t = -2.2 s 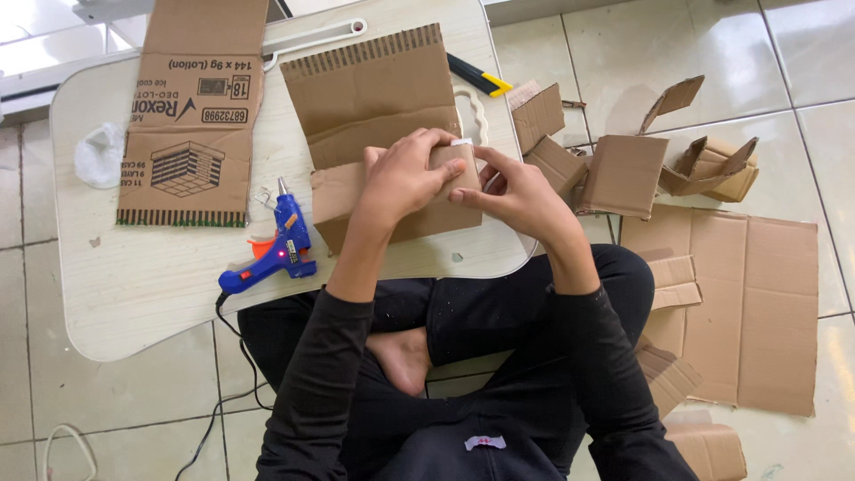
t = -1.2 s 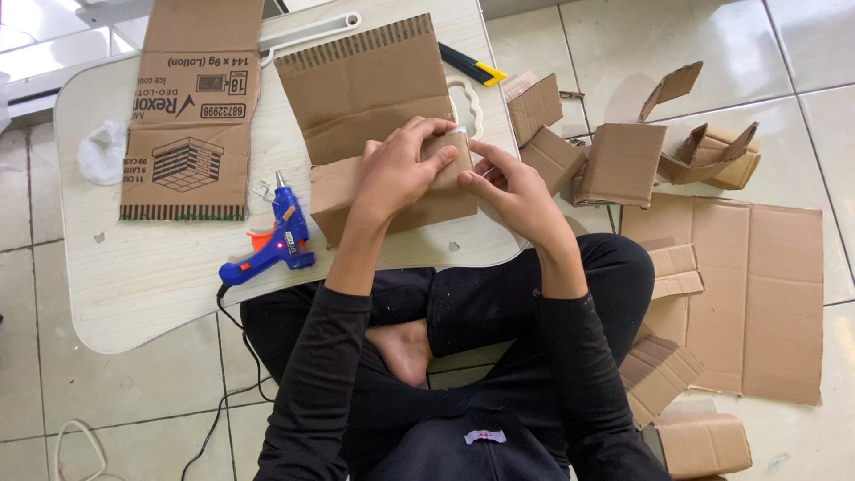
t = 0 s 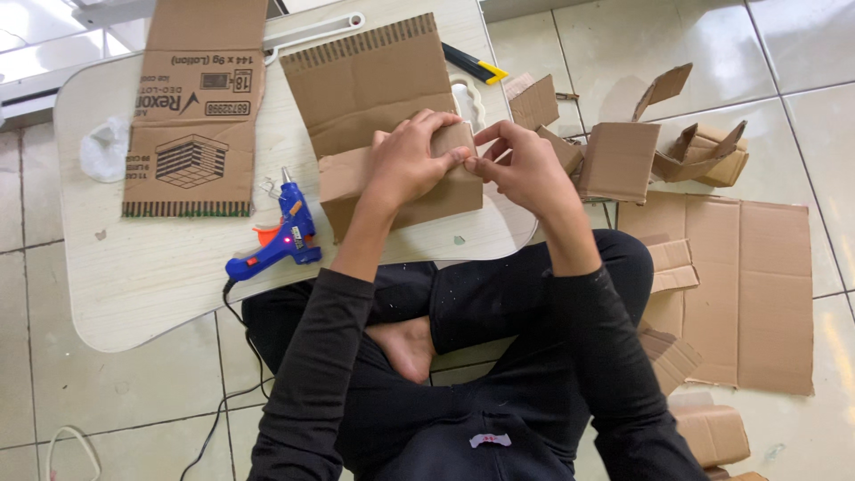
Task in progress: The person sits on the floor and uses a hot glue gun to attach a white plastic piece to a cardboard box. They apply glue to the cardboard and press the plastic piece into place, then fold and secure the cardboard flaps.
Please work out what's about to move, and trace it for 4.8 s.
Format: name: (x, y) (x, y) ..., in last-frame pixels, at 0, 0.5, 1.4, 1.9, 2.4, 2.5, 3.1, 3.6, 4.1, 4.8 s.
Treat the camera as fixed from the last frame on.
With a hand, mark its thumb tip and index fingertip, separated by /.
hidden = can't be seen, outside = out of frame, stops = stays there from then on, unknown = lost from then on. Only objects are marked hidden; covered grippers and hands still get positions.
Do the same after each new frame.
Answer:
left hand: (465, 153)/(459, 123) (462, 150)/(462, 123) (467, 149)/(456, 124) (469, 148)/(458, 124) (470, 147)/(460, 123) (470, 147)/(460, 124) (469, 142)/(461, 124) (469, 140)/(460, 121) (473, 142)/(462, 122) (496, 181)/(460, 122)
right hand: (473, 166)/(473, 141) (474, 164)/(477, 155) (470, 161)/(467, 129) (471, 158)/(465, 126) (471, 168)/(471, 135) (470, 169)/(472, 134) (475, 166)/(475, 139) (480, 192)/(484, 186) (483, 201)/(487, 179) (469, 216)/(469, 113)

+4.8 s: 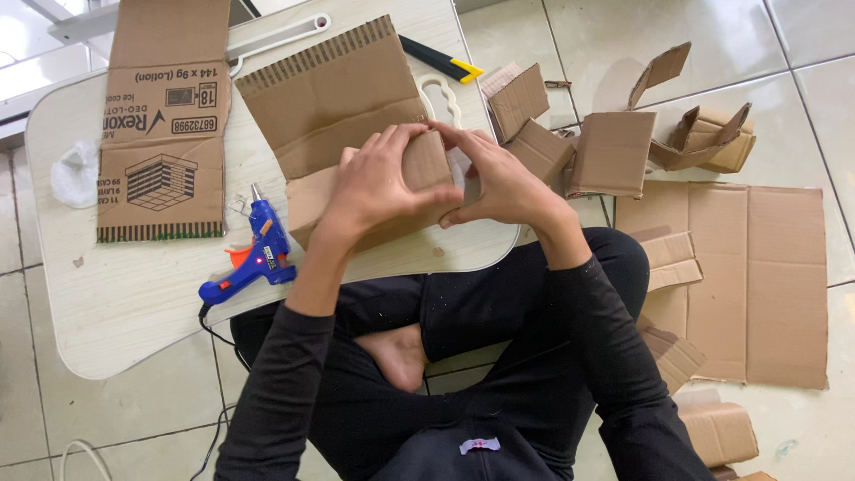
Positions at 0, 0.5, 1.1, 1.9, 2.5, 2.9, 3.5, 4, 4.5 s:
folded brown cardboard box with long flap: (350, 139) (352, 140) (353, 137) (356, 145) (354, 144) (360, 147) (370, 140) (369, 142) (366, 149)
left hand: (464, 197)/(427, 131) (424, 227)/(422, 129) (424, 224)/(412, 156) (420, 231)/(433, 168) (429, 227)/(430, 167) (446, 244)/(439, 182) (432, 231)/(419, 191) (433, 235)/(415, 186) (432, 253)/(414, 190)
right hand: (438, 234)/(433, 123) (446, 237)/(438, 146) (441, 233)/(437, 153) (426, 230)/(436, 154) (427, 229)/(435, 149) (436, 213)/(437, 152) (474, 185)/(481, 154) (486, 176)/(492, 175) (457, 192)/(459, 176)

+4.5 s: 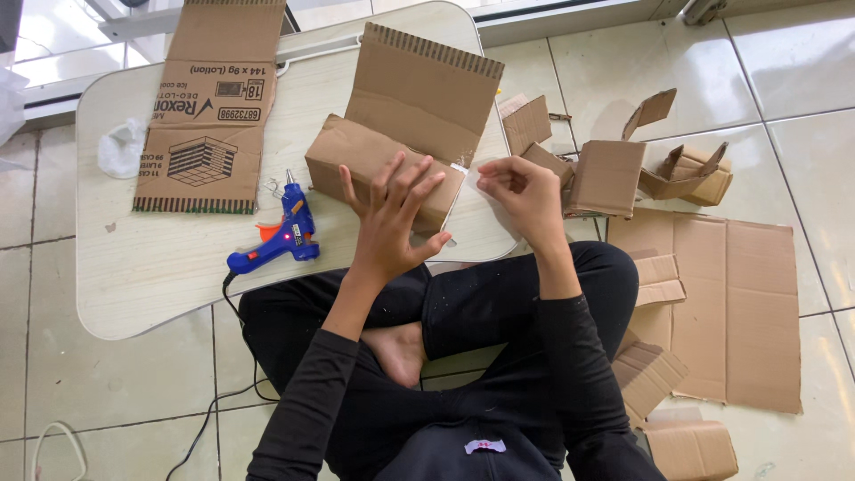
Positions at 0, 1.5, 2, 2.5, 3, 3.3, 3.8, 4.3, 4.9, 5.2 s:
folded brown cardboard box with long flap: (406, 136) (370, 145) (416, 148) (414, 154) (426, 146) (431, 142) (432, 141) (425, 143) stops
blue hot glue gun: (289, 232) (289, 232) (289, 232) (285, 241) (431, 286) (438, 287) (441, 285) (438, 284) (449, 299) (452, 298)
left hand: (453, 233)/(443, 176) (420, 228)/(411, 208) (313, 256)/(288, 205) (280, 271)/(267, 234) (420, 309)/(416, 268) (434, 311)/(416, 275) (439, 308)/(416, 285) (434, 310)/(414, 285) (447, 326)/(418, 307) (446, 324)/(425, 301)
right hand: (478, 184)/(481, 170) (416, 213)/(438, 213) (480, 195)/(485, 184) (478, 193)/(485, 189) (484, 191)/(491, 189) (487, 190)/(495, 197) (486, 191)/(494, 197) (481, 193)/(490, 203) (478, 198)/(489, 211) (477, 197)/(490, 211)

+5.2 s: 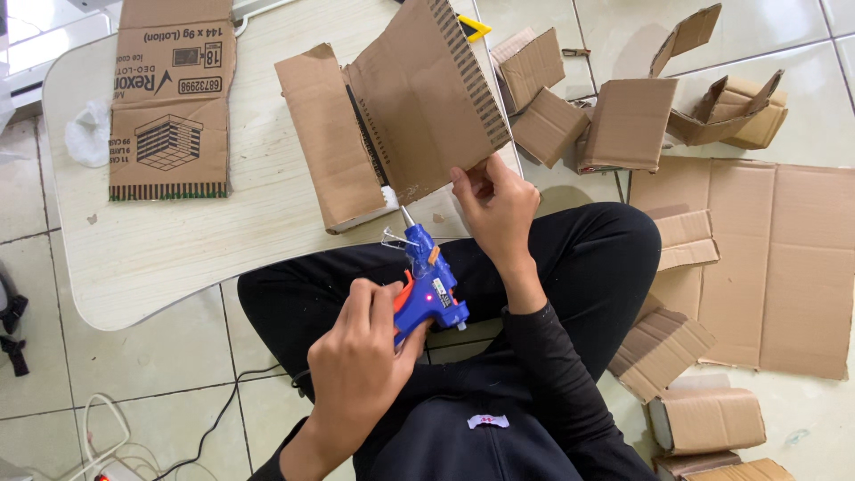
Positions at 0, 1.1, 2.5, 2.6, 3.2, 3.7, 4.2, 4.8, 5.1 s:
folded brown cardboard box with long flap: (385, 112) (386, 109) (380, 116) (381, 115) (344, 108) (318, 116) stops
blue hot glue gun: (427, 290) (427, 262) (254, 243) stops
left hand: (424, 316)/(396, 294) (435, 296)/(402, 272) (261, 266)/(233, 236) (252, 267)/(211, 221) (355, 208)/(351, 158) (364, 198)/(342, 150) (384, 208)/(344, 154) (382, 205)/(343, 152) (349, 238)/(301, 148)
right hand: (456, 168)/(473, 183) (456, 165)/(467, 181) (451, 169)/(462, 181) (452, 169)/(460, 181) (406, 189)/(418, 180) (399, 185)/(378, 165) (374, 184)/(372, 140) (387, 185)/(380, 139) (376, 196)/(383, 140)

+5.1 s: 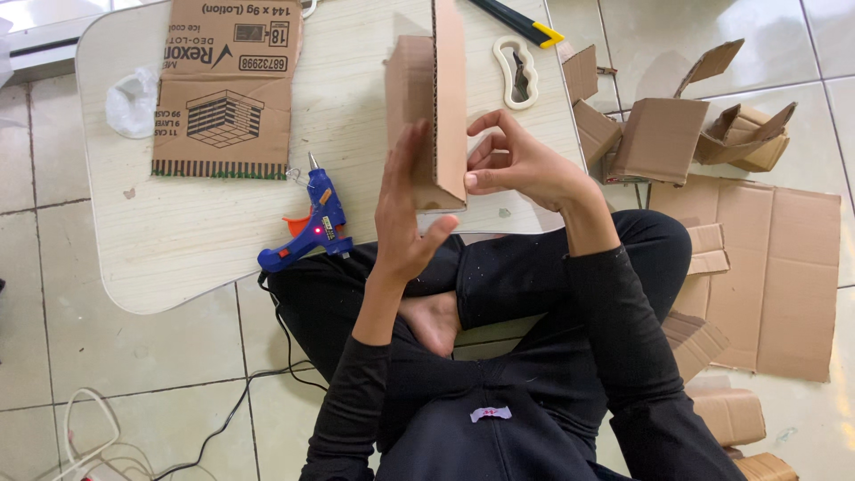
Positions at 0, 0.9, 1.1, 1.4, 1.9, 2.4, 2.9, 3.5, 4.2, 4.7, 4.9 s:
folded brown cardboard box with long flap: (430, 104) (413, 114) (410, 113) (416, 107) (412, 111) (412, 121) (411, 115) (408, 116) (411, 115) (417, 113) (419, 110)
left hand: (462, 223)/(413, 132) (425, 183)/(387, 136) (418, 182)/(361, 135) (431, 177)/(376, 130) (439, 177)/(360, 123) (437, 184)/(378, 145) (424, 174)/(392, 146) (421, 175)/(378, 138) (422, 178)/(394, 150) (414, 172)/(423, 183) (411, 168)/(413, 154)
right hand: (464, 186)/(466, 134) (446, 177)/(451, 91) (469, 191)/(465, 122) (468, 187)/(468, 144) (461, 191)/(457, 140) (460, 159)/(468, 119) (441, 158)/(464, 114) (463, 149)/(455, 128) (467, 117)/(456, 98) (483, 103)/(483, 63) (497, 102)/(504, 55)

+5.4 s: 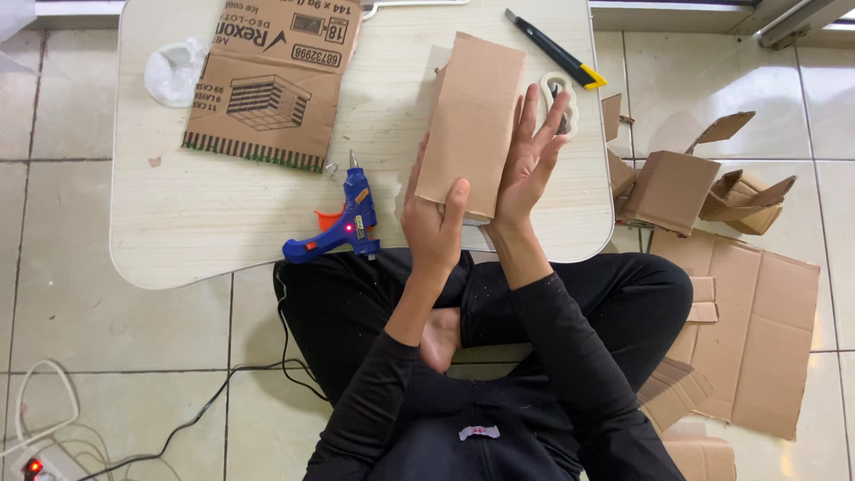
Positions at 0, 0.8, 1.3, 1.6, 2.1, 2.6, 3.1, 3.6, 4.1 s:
folded brown cardboard box with long flap: (470, 127) (465, 127) (468, 127) (467, 128) (463, 128) (477, 126) (481, 126) (469, 140) (462, 146)
left hand: (457, 181)/(430, 142) (462, 185)/(440, 151) (463, 185)/(445, 153) (464, 188)/(434, 149) (463, 189)/(443, 162) (470, 186)/(433, 144) (477, 189)/(435, 138) (424, 170)/(446, 152) (357, 170)/(420, 132)
right hand: (564, 138)/(567, 93) (487, 131)/(520, 88) (511, 134)/(515, 104) (491, 141)/(517, 95) (503, 126)/(514, 90) (597, 164)/(553, 118) (600, 171)/(552, 119) (478, 171)/(517, 113) (470, 173)/(507, 109)

